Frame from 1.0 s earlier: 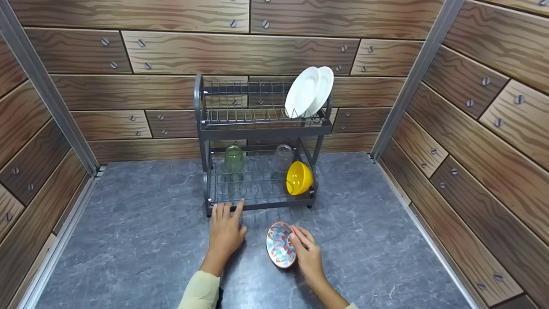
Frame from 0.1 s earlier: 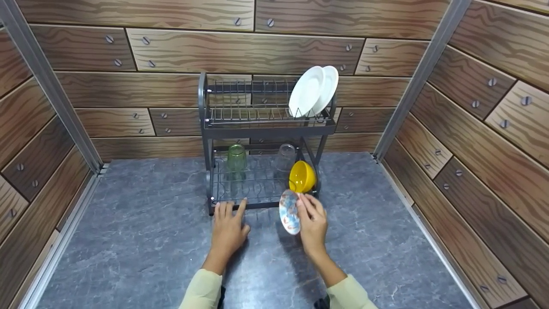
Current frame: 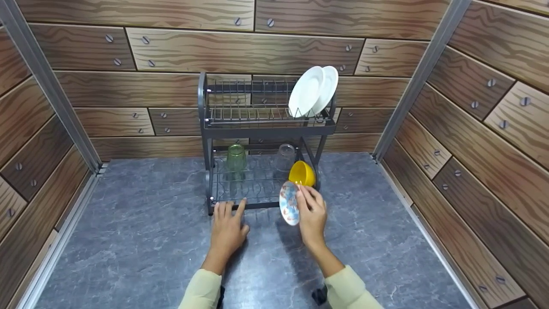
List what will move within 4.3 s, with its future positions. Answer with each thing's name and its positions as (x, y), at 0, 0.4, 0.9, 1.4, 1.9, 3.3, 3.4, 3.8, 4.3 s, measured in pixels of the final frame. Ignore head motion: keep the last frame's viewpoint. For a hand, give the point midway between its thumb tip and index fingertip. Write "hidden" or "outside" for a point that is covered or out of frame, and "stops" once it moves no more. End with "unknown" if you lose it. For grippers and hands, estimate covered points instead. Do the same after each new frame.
colorful patterned bowl: (290, 203) (284, 188) (281, 182) (285, 180) (286, 176) stops
right hand: (307, 193) (300, 180) (297, 174) (298, 171) (295, 171) (300, 169) stops

